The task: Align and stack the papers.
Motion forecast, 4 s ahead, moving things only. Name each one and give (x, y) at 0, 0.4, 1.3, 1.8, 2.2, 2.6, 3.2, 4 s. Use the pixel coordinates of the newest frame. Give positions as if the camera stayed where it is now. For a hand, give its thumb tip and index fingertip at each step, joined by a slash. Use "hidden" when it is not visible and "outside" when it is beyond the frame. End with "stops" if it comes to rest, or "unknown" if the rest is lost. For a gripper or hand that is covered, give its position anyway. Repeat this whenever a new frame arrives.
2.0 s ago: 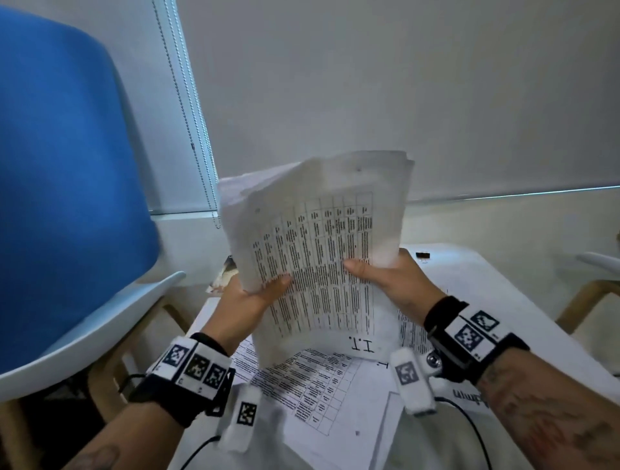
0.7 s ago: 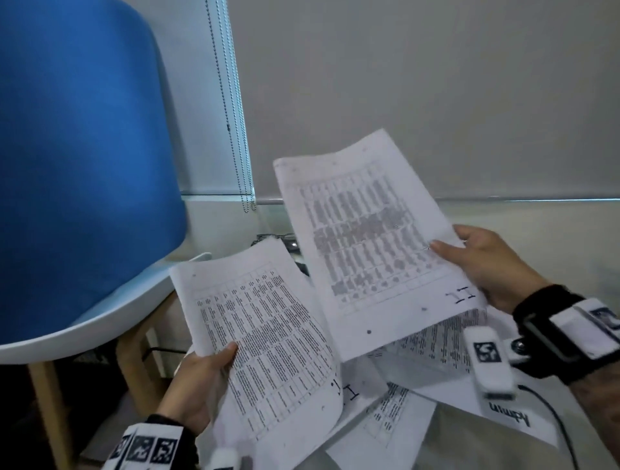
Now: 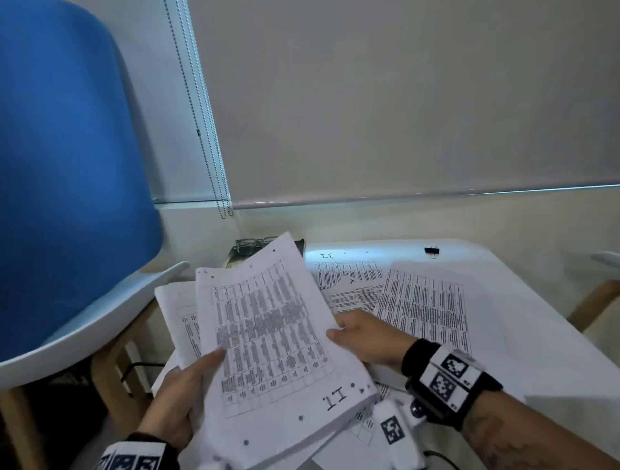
stack of printed papers: (262, 359) (257, 358) (271, 350) (278, 353) (279, 353) (279, 353) (237, 350) (280, 333)
printed sheet marked I.T.: (273, 339) (255, 351) (270, 348) (276, 350) (276, 350) (275, 350) (234, 354) hidden
printed sheet marked Admin: (424, 308) (424, 308) (423, 322) (403, 249) (417, 200) (439, 227) (307, 301) (278, 299)
printed sheet marked Admin: (355, 298) (355, 298) (355, 298) (355, 298) (331, 285) (374, 307) (374, 311) (375, 315)
left hand: (224, 351)/(228, 350) (229, 358)/(227, 345) (237, 359)/(232, 358) (239, 354)/(240, 347) (231, 350)/(238, 350) (230, 351)/(238, 350) (209, 326)/(232, 330) (268, 335)/(232, 343)
right hand: (327, 330)/(320, 341) (311, 328)/(325, 345) (457, 322)/(501, 299) (458, 213)/(458, 168) (479, 168)/(489, 130) (483, 185)/(480, 151) (362, 269)/(359, 254) (362, 307)/(343, 274)

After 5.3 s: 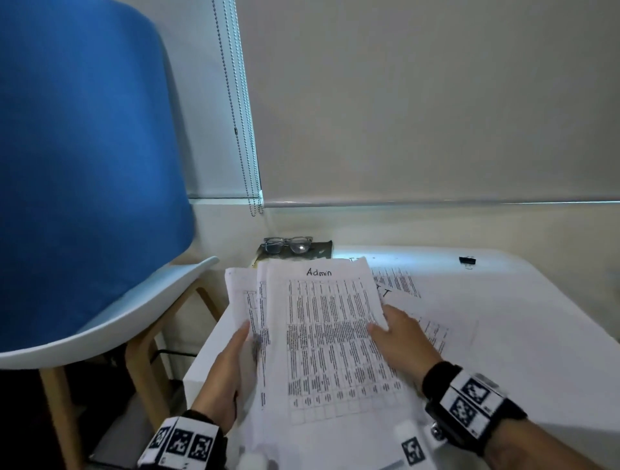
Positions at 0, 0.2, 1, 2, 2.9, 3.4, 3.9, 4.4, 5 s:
stack of printed papers: (315, 354) (322, 354) (322, 352) (316, 351) (318, 354) (317, 350) (309, 370) (325, 317) (389, 262)
printed sheet marked Admin: (334, 344) (332, 350) (332, 352) (322, 351) hidden hidden hidden hidden hidden
printed sheet marked I.T.: (428, 329) (428, 329) (434, 327) (371, 265) (324, 351) (323, 348) (325, 380) hidden hidden
printed sheet marked I.T.: (395, 281) (395, 281) (395, 281) (395, 281) (395, 281) (423, 258) (354, 281) (344, 311) (424, 263)
left hand: (257, 328)/(272, 332) (276, 358)/(275, 358) (271, 360)/(274, 353) (266, 359)/(270, 349) (272, 357)/(272, 348) (270, 357)/(271, 348) (248, 326)/(264, 324) (285, 338)/(276, 321) (361, 255)/(339, 224)
right hand: (368, 321)/(370, 298) (357, 315)/(366, 317) (478, 277)/(490, 278) (457, 283)/(453, 283) (449, 306)/(464, 309) (460, 256)/(465, 260) (408, 295)/(407, 297) (382, 319)/(383, 310) (434, 249)/(425, 219)

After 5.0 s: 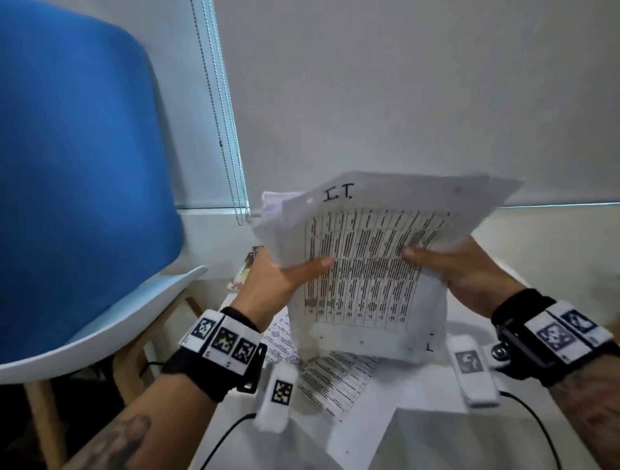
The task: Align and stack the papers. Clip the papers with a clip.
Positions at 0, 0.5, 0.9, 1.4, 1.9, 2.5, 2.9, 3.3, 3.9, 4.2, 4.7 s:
stack of printed papers: (363, 266) (336, 265) (257, 280) (244, 313) (299, 330) (355, 335) (410, 260) (413, 263) stops
printed sheet marked I.T.: (366, 266) (335, 263) (257, 279) (243, 312) (299, 329) hidden hidden hidden hidden hidden hidden
printed sheet marked I.T.: (334, 383) (334, 383) (334, 383) (356, 316) (389, 256) (355, 331) (452, 215) (468, 199) (476, 209) (480, 204) (476, 204)
left hand: (335, 260)/(317, 232) (311, 274)/(300, 254) (231, 300)/(231, 300) (221, 334)/(222, 326) (278, 343)/(282, 332) (309, 345)/(308, 327) (370, 263)/(362, 251) (360, 193)/(357, 199) (384, 208)/(370, 205) (386, 200)/(372, 187) (374, 216)/(366, 201)
right hand: (404, 253)/(397, 225) (370, 252)/(370, 237) (372, 302)/(386, 297) (388, 311)/(391, 302) (455, 293)/(445, 287) (409, 335)/(421, 320) (455, 228)/(452, 244) (467, 221)/(450, 207) (463, 230)/(440, 212) (470, 217)/(450, 193) (478, 197)/(492, 159)

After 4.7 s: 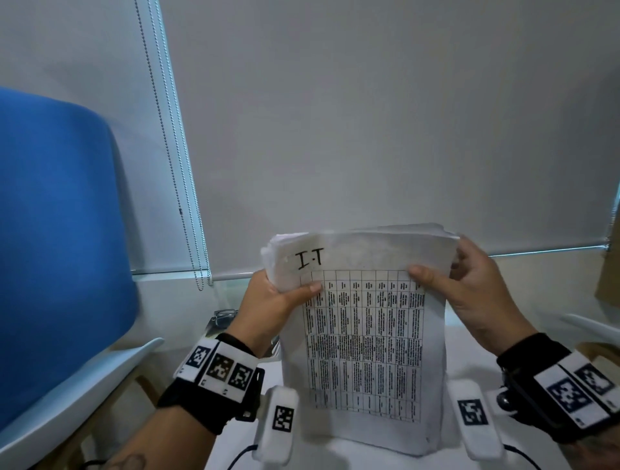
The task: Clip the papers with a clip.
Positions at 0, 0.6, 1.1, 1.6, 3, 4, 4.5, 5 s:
stack of printed papers: (363, 339) (352, 354) (370, 350) (362, 335) (351, 391) (315, 384) (353, 393) (367, 393)
printed sheet marked I.T.: (363, 339) (352, 355) (369, 352) (361, 337) (351, 392) (315, 385) (353, 393) (367, 393)
left hand: (324, 290)/(317, 272) (314, 297)/(311, 283) (348, 281)/(349, 261) (287, 349)/(282, 328) (287, 401)/(281, 370) (272, 450)/(247, 423) outside outside/(304, 446)
right hand: (414, 271)/(422, 234) (411, 254)/(386, 237) (381, 278)/(398, 276) (449, 317)/(437, 307) (435, 375)/(424, 354) (449, 398)/(420, 388) (433, 365)/(427, 350) (475, 348)/(466, 337)

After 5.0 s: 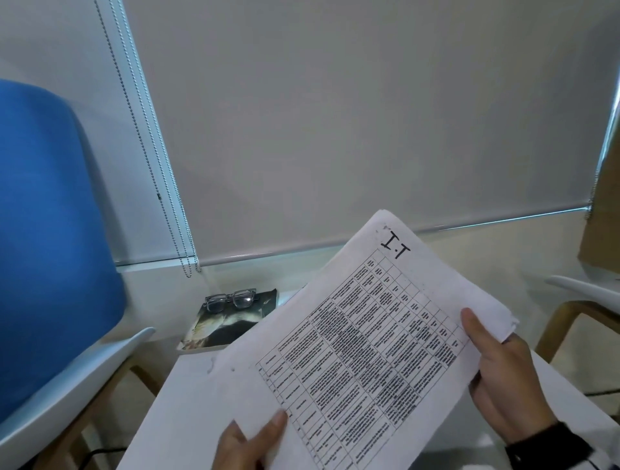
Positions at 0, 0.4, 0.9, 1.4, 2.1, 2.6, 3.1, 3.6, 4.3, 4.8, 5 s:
stack of printed papers: (358, 363) (361, 376) (336, 370) (343, 359) (344, 349) (347, 350) (347, 351) (352, 351) (356, 348) (360, 341) (354, 359)
printed sheet marked I.T.: (358, 363) (361, 376) (336, 370) (343, 359) (344, 349) (347, 350) (347, 351) (352, 351) (356, 348) (360, 341) (354, 359)
black binder clip: (400, 288) (400, 288) (400, 288) (400, 288) (399, 289) (402, 306) (413, 310) (378, 267) (352, 282) (342, 270) (331, 281)
left hand: (311, 456)/(300, 419) (275, 343)/(276, 310) (291, 318)/(290, 306) (309, 310)/(309, 315) (312, 316)/(314, 319) (313, 316)/(316, 317) (312, 315)/(313, 318) (312, 310)/(312, 316) (319, 309)/(335, 307) (320, 296)/(326, 292) (313, 305)/(313, 302)
right hand: (464, 312)/(454, 303) (410, 282)/(392, 288) (360, 277)/(354, 289) (365, 303)/(357, 308) (406, 291)/(404, 290) (411, 302)/(410, 298) (409, 306)/(418, 310) (387, 267)/(385, 262) (369, 284)/(365, 286) (375, 266)/(376, 221) (385, 317)/(395, 293)

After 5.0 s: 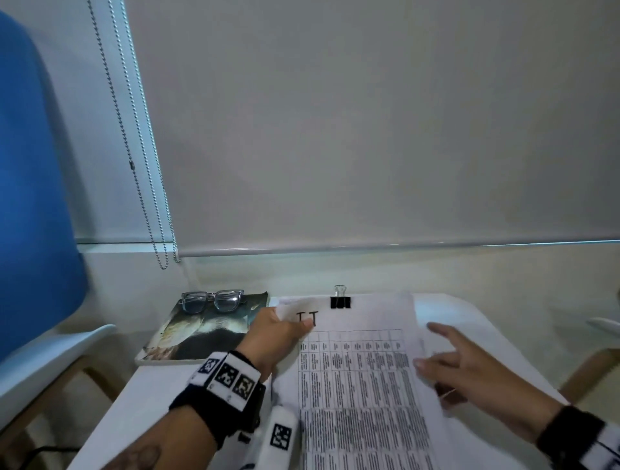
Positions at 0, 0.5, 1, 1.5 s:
stack of printed papers: (358, 407) (363, 457) (357, 429) (349, 375)
printed sheet marked I.T.: (358, 407) (363, 457) (357, 429) (349, 375)
black binder clip: (340, 301) (338, 352) (339, 343) (333, 308)
left hand: (313, 327)/(312, 323) (334, 469)/(325, 395) outside outside/(317, 431)
right hand: (411, 366)/(419, 324) outside/(404, 457) outside outside/(371, 422)

